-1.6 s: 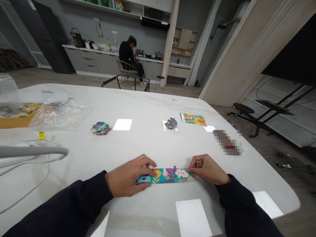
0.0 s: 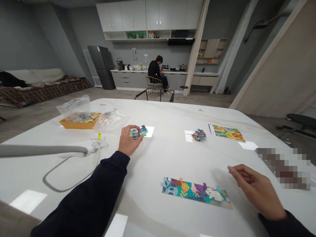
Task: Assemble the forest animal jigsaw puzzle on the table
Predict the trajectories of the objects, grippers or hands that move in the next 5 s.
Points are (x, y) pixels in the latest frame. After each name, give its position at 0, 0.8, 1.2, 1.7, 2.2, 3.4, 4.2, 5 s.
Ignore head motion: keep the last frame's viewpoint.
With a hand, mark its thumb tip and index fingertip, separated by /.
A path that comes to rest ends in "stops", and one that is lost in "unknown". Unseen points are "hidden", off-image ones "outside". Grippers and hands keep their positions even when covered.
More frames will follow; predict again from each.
purple and green puzzle piece: (143, 130) (228, 176) (224, 179) stops
teal corner puzzle piece with yellow leaves: hidden (138, 133) (138, 133) (138, 133) (136, 134) (215, 182) (234, 198) (233, 199)
left hand: (142, 135)/(140, 130) (197, 199)/(203, 192) (196, 199)/(201, 193) (197, 201)/(202, 194) (142, 136)/(139, 131) (216, 196)/(212, 181) (199, 183)/(203, 175) (206, 212)/(213, 203)
right hand: (226, 168)/(229, 174) (224, 172)/(229, 171) (221, 176)/(223, 173) (222, 177)/(224, 175) (229, 167)/(230, 171) (214, 181)/(215, 179) (235, 194)/(233, 188) (231, 199)/(230, 188)

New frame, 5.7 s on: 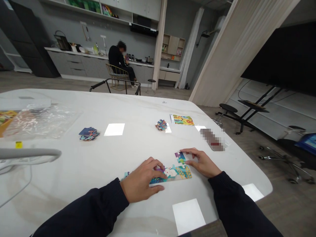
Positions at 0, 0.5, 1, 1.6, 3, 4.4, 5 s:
left hand: (163, 190)/(169, 181) (163, 190)/(169, 181) (163, 190)/(169, 181) (161, 183)/(168, 179) (161, 179)/(167, 175) stops
right hand: (185, 161)/(180, 151) (186, 162)/(181, 158) (184, 163)/(181, 162) (182, 141)/(182, 143) (222, 130)/(214, 128) (222, 133)/(217, 139) (222, 133)/(217, 139)

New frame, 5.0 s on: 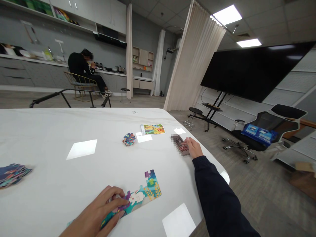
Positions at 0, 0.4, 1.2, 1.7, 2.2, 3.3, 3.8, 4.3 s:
dark blue corner puzzle piece: (7, 171) (7, 171) (7, 171) (0, 173) (1, 172) (96, 184) (84, 165) (85, 165)
left hand: (121, 212)/(132, 201) (122, 209)/(133, 202) (51, 183)/(58, 178) (8, 178)/outside outside (86, 196)/(88, 188) (79, 172)/(78, 160) (80, 171)/(80, 162)
right hand: (186, 138)/(184, 144) (195, 136)/(190, 142) (141, 150)/(144, 158) (138, 152)/(143, 158) (139, 152)/(142, 158) (97, 174)/(101, 171) (144, 149)/(147, 152) (142, 150)/(145, 152)

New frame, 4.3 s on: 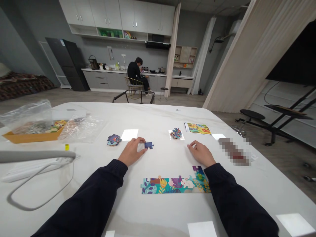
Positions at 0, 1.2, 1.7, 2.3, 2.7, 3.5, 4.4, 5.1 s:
purple puzzle piece with a small orange glow: (114, 138) (113, 138) (145, 153) (147, 153) (149, 153) (150, 153) (149, 154) (146, 153)
left hand: (146, 149)/(146, 142) (116, 140)/(112, 137) (144, 154)/(142, 148) (147, 157)/(147, 151) (147, 156)/(150, 155) (148, 158)/(152, 155) (147, 157)/(150, 149) (117, 140)/(115, 137)

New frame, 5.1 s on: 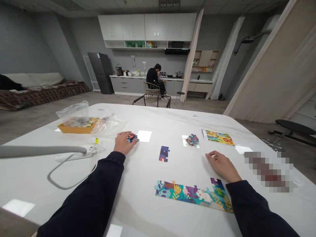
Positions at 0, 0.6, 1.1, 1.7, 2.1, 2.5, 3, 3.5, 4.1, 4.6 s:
purple puzzle piece with an orange animal: (131, 138) (131, 138) (157, 151) (163, 163) stops
red and teal puzzle piece: hidden hidden (133, 138) (133, 138) (133, 138) (133, 138) (133, 138) (131, 138) (142, 137) (161, 158)
left hand: (136, 139)/(134, 136) (136, 141)/(133, 138) (152, 155)/(153, 148) (159, 170)/(166, 165) (160, 170)/(166, 165) (161, 169)/(165, 164) (160, 169)/(166, 158) (135, 140)/(133, 135) (140, 142)/(139, 134) (156, 162)/(159, 153)

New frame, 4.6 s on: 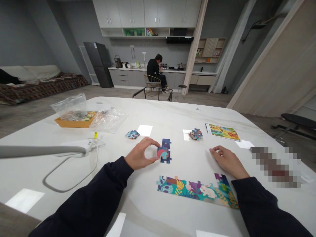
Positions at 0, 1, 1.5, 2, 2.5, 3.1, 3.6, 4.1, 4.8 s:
red and teal puzzle piece: (162, 154) (165, 170) (172, 169) (175, 163) (172, 160) (165, 169) stops
left hand: (158, 157)/(160, 148) (161, 175)/(162, 173) (166, 175)/(167, 163) (172, 168)/(166, 156) (171, 171)/(170, 159) (159, 175)/(165, 173) (160, 175)/(166, 175) (159, 174)/(165, 174) (161, 172)/(168, 164)
right hand: (210, 149)/(212, 153) (210, 150)/(212, 153) (192, 152)/(190, 152) (177, 161)/(184, 165) (177, 161)/(178, 167) (189, 151)/(190, 157) (178, 175)/(179, 171) stops

